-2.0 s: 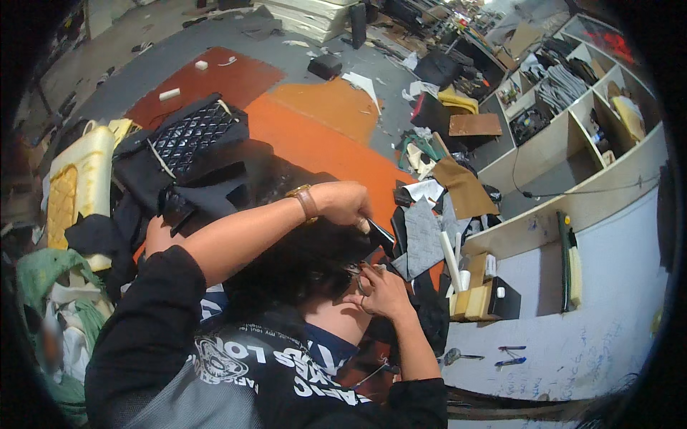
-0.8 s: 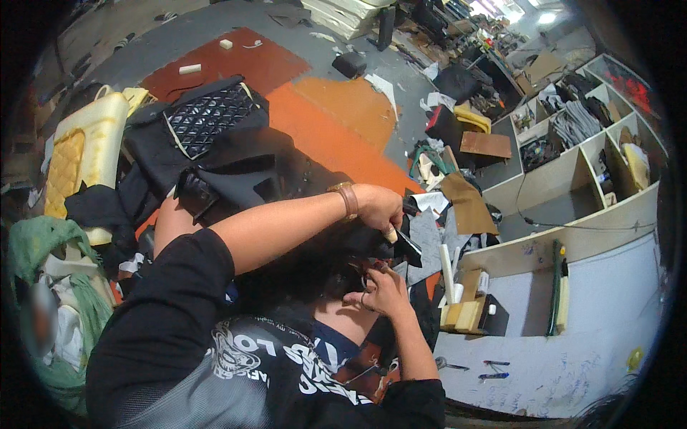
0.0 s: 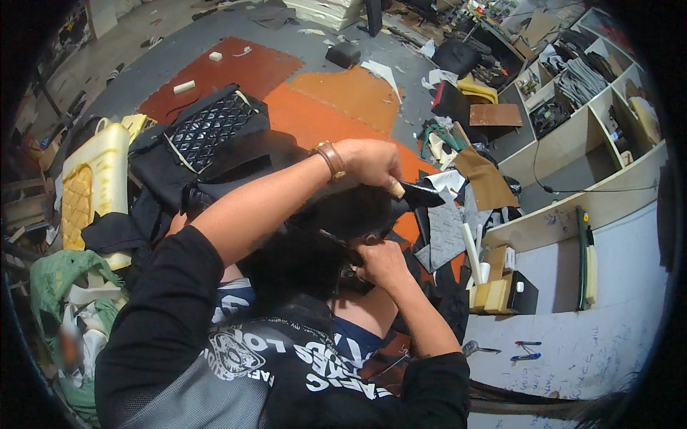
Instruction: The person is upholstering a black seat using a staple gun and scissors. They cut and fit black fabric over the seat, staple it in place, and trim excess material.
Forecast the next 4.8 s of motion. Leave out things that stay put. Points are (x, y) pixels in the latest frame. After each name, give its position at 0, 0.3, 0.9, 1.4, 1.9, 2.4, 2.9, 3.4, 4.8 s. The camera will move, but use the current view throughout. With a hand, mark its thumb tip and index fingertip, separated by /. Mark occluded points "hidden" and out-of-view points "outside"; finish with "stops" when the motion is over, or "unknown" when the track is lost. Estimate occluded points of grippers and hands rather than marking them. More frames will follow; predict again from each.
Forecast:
metal scissors: (346, 247) (342, 236) (352, 243) (333, 233) (354, 240) (365, 272) (417, 263) (373, 293) (376, 240)
large black vinyl offcut: (349, 204) (348, 191) (301, 203) (286, 200) (278, 199) (285, 190) (285, 190) (285, 190) (327, 221)
left hand: (401, 200)/(398, 193) (394, 174)/(387, 168) (271, 233)/(294, 198) (299, 205)/(297, 194) (280, 186)/(283, 170) (231, 237)/(217, 237) (258, 249)/(237, 261) (301, 249)/(297, 206) (347, 211)/(348, 203)
right hand: (358, 269)/(355, 244) (360, 263)/(346, 233) (346, 259)/(349, 230) (328, 265)/(340, 226) (347, 271)/(362, 230) (344, 294)/(371, 273) (391, 276)/(419, 262) (355, 314)/(390, 288) (375, 273)/(390, 234)

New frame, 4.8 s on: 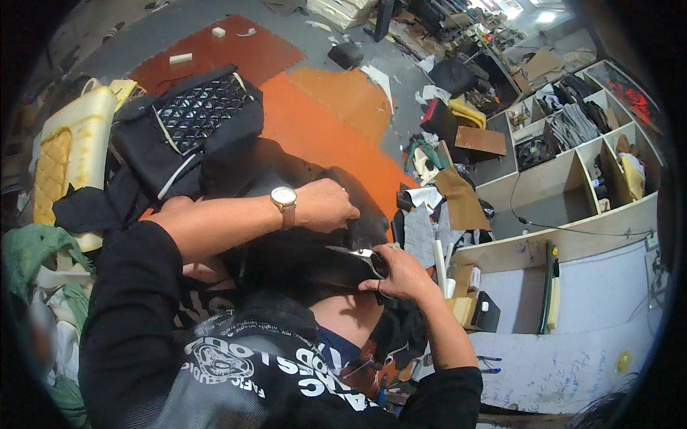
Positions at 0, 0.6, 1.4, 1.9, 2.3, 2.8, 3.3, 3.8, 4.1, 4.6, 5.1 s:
metal scissors: (364, 255) (361, 253) (360, 253) (353, 252) (351, 249) (354, 253) (342, 248) (330, 242) (322, 239) (280, 223) (266, 221)
large black vinyl offcut: (317, 231) (316, 227) (317, 224) (313, 225) (313, 222) (315, 221) (325, 224) (327, 224) (327, 217) (315, 202) (313, 189)
left hand: (340, 225)/(342, 216) (346, 221)/(343, 209) (350, 225)/(347, 212) (349, 225)/(343, 209) (349, 221)/(343, 207) (353, 223)/(347, 211) (362, 218)/(358, 206) (365, 215)/(358, 203) (369, 207)/(360, 194) (369, 188)/(360, 177) (367, 173)/(359, 161)
right hand: (362, 288)/(377, 250) (354, 283)/(369, 246) (350, 283)/(368, 246) (344, 280)/(367, 249) (345, 279)/(367, 246) (344, 279)/(363, 246) (339, 275)/(345, 243) (327, 271)/(330, 233) (318, 267)/(320, 228) (293, 262)/(293, 219) (281, 259)/(275, 214)

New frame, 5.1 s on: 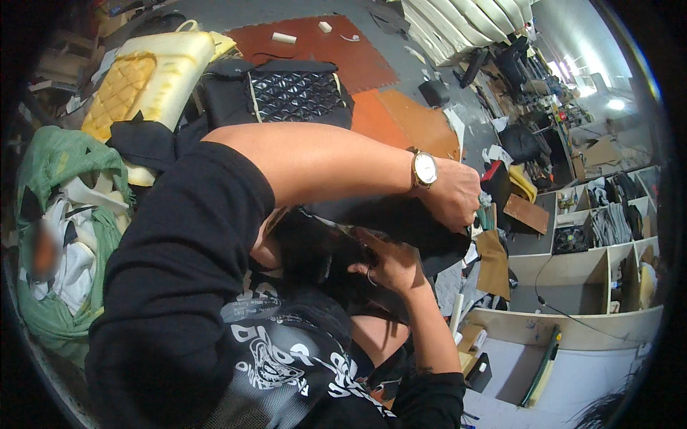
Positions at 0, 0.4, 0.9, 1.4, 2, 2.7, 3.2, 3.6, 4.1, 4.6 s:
metal scissors: (347, 231) (337, 226) (323, 222) (326, 218) (474, 307) (380, 364) hidden hidden hidden hidden
large black vinyl offcut: (413, 223) (419, 217) (424, 210) (433, 178) (191, 6) (143, 163) stops
left hand: (453, 223)/(449, 210) (462, 217)/(455, 202) (468, 202)/(461, 189) (472, 164)/(462, 147) (146, 18)/(143, 18) (290, 216)/(298, 198) (293, 220)/(289, 214) (290, 231)/(287, 220) (299, 241)/(294, 218) (295, 243)/(296, 226)
right hand: (348, 269)/(357, 228) (342, 264)/(349, 224) (339, 260)/(339, 217) (342, 254)/(336, 213) (456, 307)/(480, 291) (388, 361)/(382, 362) (352, 380)/(342, 375) (360, 376)/(349, 372) (375, 370)/(363, 367) (380, 368)/(368, 366)

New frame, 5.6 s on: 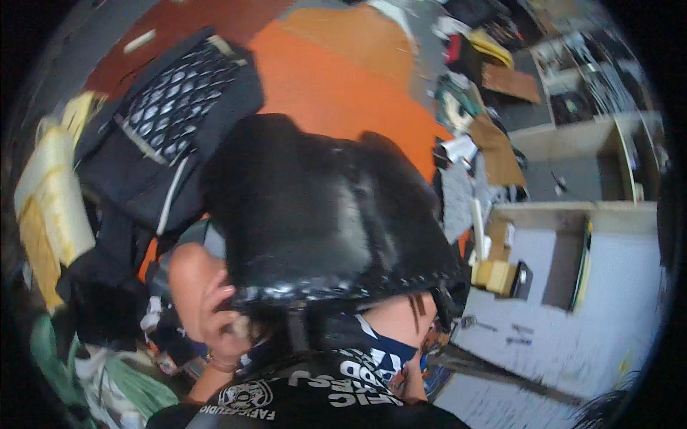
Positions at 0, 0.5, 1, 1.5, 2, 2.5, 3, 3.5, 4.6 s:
glossy black seat: (327, 214) (327, 214) (327, 214) (327, 214) (327, 214) (327, 214) (327, 196) (326, 189) (319, 154)
left hand: (251, 318)/(235, 315) (206, 305)/(198, 274) (189, 290)/(176, 253) (197, 284)/(191, 252) (213, 372)/(189, 313) outside (229, 293)/(212, 290) (227, 269)/(209, 279) (278, 246)/(266, 249)
right hand: (416, 329)/(402, 329) (389, 331)/(377, 328) (384, 337)/(402, 335) (406, 312)/(406, 310) (432, 312)/(419, 300) (437, 307)/(421, 305) (434, 301)/(431, 304) (436, 299)/(432, 307) (396, 236)/(390, 244)

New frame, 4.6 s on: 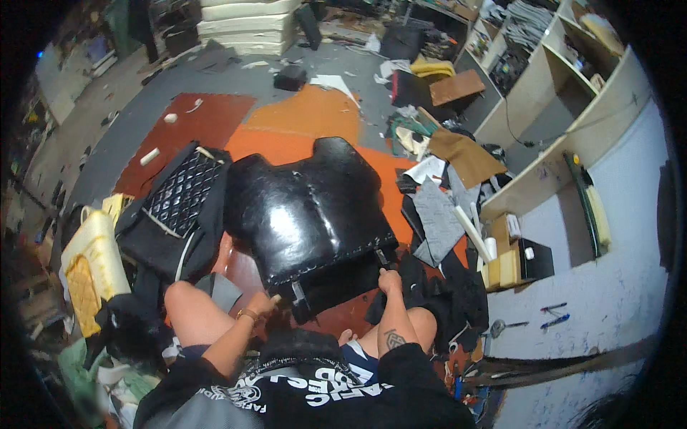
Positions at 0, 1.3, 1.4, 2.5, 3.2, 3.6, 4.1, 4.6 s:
black quilted seat cover: (175, 212) (175, 212) (175, 212) (175, 212) (175, 212) (183, 212) (191, 214) (200, 181)
left hand: (278, 294)/(271, 299) (273, 282)/(262, 279) (274, 282)/(263, 280) (276, 295)/(252, 276) (279, 294)/(262, 281) (178, 249)/(180, 249) (174, 241)/(177, 251) (198, 188)/(200, 201)
right hand: (383, 266)/(383, 275) (349, 268)/(337, 273) (348, 270)/(337, 274) (333, 277)/(336, 266) (337, 282)/(335, 272) (327, 288)/(340, 243) (336, 298)/(350, 245) (339, 296)/(354, 245)

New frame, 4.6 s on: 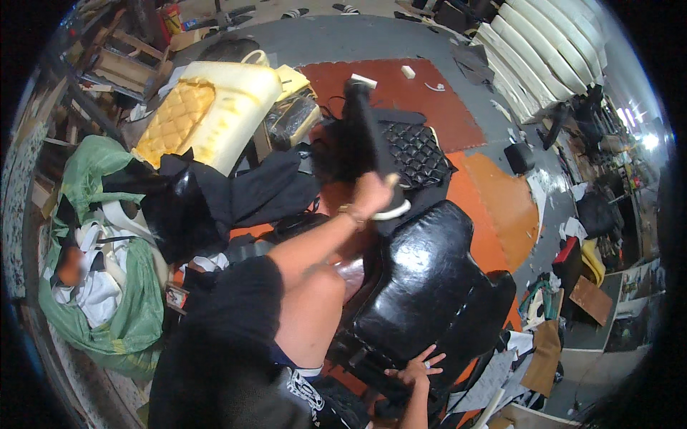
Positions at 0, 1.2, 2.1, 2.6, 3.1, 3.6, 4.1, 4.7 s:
black quilted seat cover: (389, 159) (357, 161) (379, 169) stops
narrow black vinyl strip: hidden hidden hidden (482, 394) (471, 399) (465, 394) (478, 402) (429, 313)
left hand: (396, 178)/(380, 185) (287, 179)/(286, 168) (330, 231)/(345, 207) (427, 364)/(433, 338) (446, 315)/(453, 289) (460, 300)/(464, 274) (463, 301)/(464, 278) (416, 304)/(424, 291)
right hand: (383, 372)/(435, 350) (376, 367)/(423, 344) (389, 353)/(405, 332) (481, 379)/(481, 374) (464, 390)/(473, 384) (472, 391)/(468, 384) (472, 395)/(473, 391) (413, 357)/(439, 341)

